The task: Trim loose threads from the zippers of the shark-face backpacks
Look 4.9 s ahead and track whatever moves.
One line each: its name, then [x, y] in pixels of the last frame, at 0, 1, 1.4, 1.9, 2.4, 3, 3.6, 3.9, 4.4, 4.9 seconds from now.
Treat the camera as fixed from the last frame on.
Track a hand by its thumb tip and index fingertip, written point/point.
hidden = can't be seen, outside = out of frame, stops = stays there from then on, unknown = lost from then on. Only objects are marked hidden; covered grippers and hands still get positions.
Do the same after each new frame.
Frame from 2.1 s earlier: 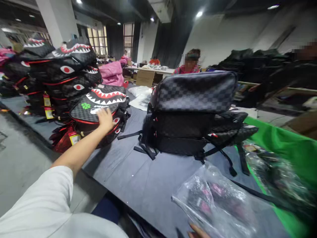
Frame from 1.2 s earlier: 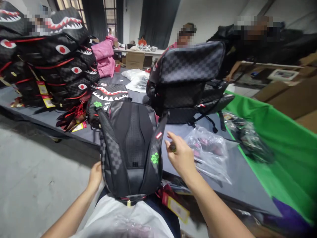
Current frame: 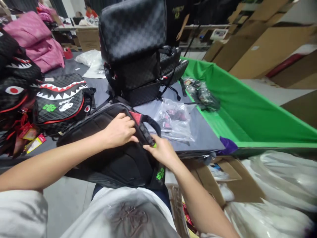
black checkered shark-face backpack: [114, 147] [107, 138] [106, 135] [104, 135] [103, 133] [104, 144] [111, 124] [111, 127] [134, 158] [125, 155]
lime-green pen-shaped thread trimmer: [154, 145] [155, 132] [152, 131] [151, 129] [150, 127] [147, 130] [149, 127] [157, 130] [144, 157] [143, 157]
left hand: [138, 137]/[127, 130] [134, 136]/[132, 133] [134, 134]/[131, 134] [134, 134]/[131, 134] [134, 134]/[131, 133] [133, 135]/[132, 135] [129, 133]/[129, 133] [125, 136]/[128, 133] [128, 146]/[131, 149] [131, 131]/[134, 114]
right hand: [147, 144]/[150, 139] [143, 129]/[145, 131] [140, 128]/[141, 132] [140, 126]/[141, 132] [140, 125]/[141, 131] [139, 125]/[140, 132] [139, 126]/[141, 131] [147, 127]/[144, 129] [133, 149]/[132, 138] [136, 150]/[130, 142]

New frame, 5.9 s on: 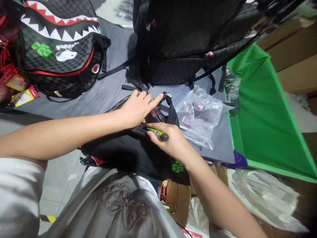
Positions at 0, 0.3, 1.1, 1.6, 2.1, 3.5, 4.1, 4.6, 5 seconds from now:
black checkered shark-face backpack: [131, 141] [130, 141] [127, 140] [128, 141] [128, 142] [132, 147] [129, 147] [125, 145] [125, 144]
lime-green pen-shaped thread trimmer: [158, 133] [157, 133] [152, 131] [153, 132] [153, 132] [127, 130] [120, 127] stops
left hand: [146, 119]/[163, 94] [143, 120]/[164, 94] [141, 117]/[154, 95] [142, 116]/[153, 96] [141, 118]/[153, 96] [107, 117]/[129, 93] stops
right hand: [149, 133]/[145, 127] [150, 133]/[150, 127] [148, 131]/[144, 126] [150, 132]/[141, 128] [149, 132]/[141, 127] [122, 130]/[118, 125] [115, 127]/[111, 122] stops

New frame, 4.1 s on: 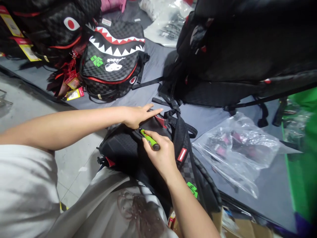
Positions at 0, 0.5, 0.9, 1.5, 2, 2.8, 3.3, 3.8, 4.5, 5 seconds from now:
black checkered shark-face backpack: [153, 161] [143, 153] [139, 152] [138, 151] [145, 151] [171, 163] [173, 168] [181, 182] [159, 168] [148, 153]
lime-green pen-shaped thread trimmer: [150, 139] [147, 138] [147, 139] [148, 140] [148, 136] [219, 158] [218, 169] [236, 182] [181, 180] [158, 144]
small flat black and pink packet: hidden hidden hidden hidden hidden [223, 154] [217, 161] [223, 167] [168, 155] [145, 137]
left hand: [134, 126]/[162, 109] [135, 125]/[162, 109] [134, 125]/[162, 109] [135, 125]/[162, 109] [136, 126]/[162, 110] [137, 124]/[159, 107] [137, 124]/[160, 108] [146, 126]/[163, 107] [159, 156]/[161, 157] [128, 139]/[126, 121]
right hand: [144, 138]/[142, 132] [143, 138]/[140, 131] [144, 137]/[141, 131] [144, 137]/[139, 131] [140, 136]/[137, 130] [219, 157]/[221, 158] [219, 169]/[218, 165] [241, 183]/[237, 178] [186, 170]/[172, 164] [161, 145]/[153, 143]

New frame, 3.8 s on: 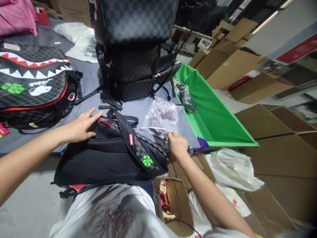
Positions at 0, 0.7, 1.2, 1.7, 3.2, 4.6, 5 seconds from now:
black checkered shark-face backpack: [110, 153] [98, 156] [94, 150] [88, 148] outside [184, 30] [184, 30]
black checkered shark-face backpack: [36, 85] [36, 85] [36, 85] [36, 85] [36, 85] [61, 99] [83, 116]
lime-green pen-shaped thread trimmer: [168, 139] [126, 155] [111, 141] [88, 140] [275, 19] [169, 150] [133, 142]
small flat black and pink packet: [160, 134] [113, 144] [98, 142] hidden hidden hidden hidden
left hand: [95, 132]/[103, 112] [106, 148]/[108, 148] [85, 151]/[76, 136] [83, 151]/[77, 138] outside [46, 89]/[40, 87] [55, 115]/[63, 110]
right hand: [169, 138]/[168, 136] [127, 147]/[118, 148] [113, 141]/[107, 143] [90, 140]/[86, 139] [260, 25]/[255, 17] [155, 154]/[151, 147] [123, 148]/[124, 147]

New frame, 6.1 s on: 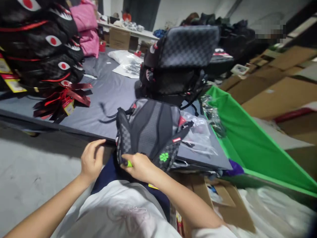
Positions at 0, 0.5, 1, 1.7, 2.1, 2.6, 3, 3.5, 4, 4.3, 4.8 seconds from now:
black checkered shark-face backpack: [149, 136] [163, 129] [164, 129] [153, 121] [143, 121] [141, 122] [139, 122] [140, 122] [142, 122] [149, 123] [161, 140]
lime-green pen-shaped thread trimmer: [128, 163] [156, 148] [172, 153] [178, 136] [172, 136] [170, 133] [170, 131] [173, 133] [169, 134] [168, 143] [175, 148]
left hand: [106, 151]/[110, 144] [134, 159]/[138, 154] [174, 138]/[166, 133] [155, 133]/[155, 131] [157, 133]/[154, 132] [157, 131]/[154, 132] [158, 132]/[154, 132] [158, 132]/[154, 132] [157, 133]/[154, 131] [151, 129]/[153, 123] [158, 138]/[154, 132]
right hand: [126, 162]/[125, 160] [152, 149]/[152, 137] [168, 151]/[173, 143] [168, 130]/[166, 133] [162, 131]/[162, 133] [160, 130]/[160, 133] [160, 129]/[160, 132] [162, 130]/[161, 133] [161, 130]/[161, 133] [162, 137]/[163, 132] [166, 141]/[169, 133]

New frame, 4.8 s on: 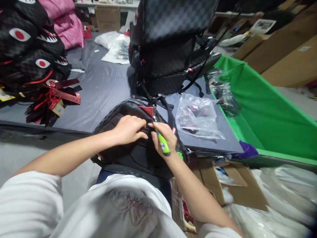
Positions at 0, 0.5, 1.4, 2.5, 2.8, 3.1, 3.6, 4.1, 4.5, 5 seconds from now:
lime-green pen-shaped thread trimmer: [162, 142] [151, 143] [152, 124] [146, 124] stops
left hand: [146, 132]/[141, 126] [144, 116]/[147, 105] [141, 118]/[146, 100] [139, 116]/[145, 101] stops
right hand: [154, 134]/[154, 126] [146, 135]/[144, 128] [147, 124]/[145, 122] [145, 124]/[139, 123] unknown

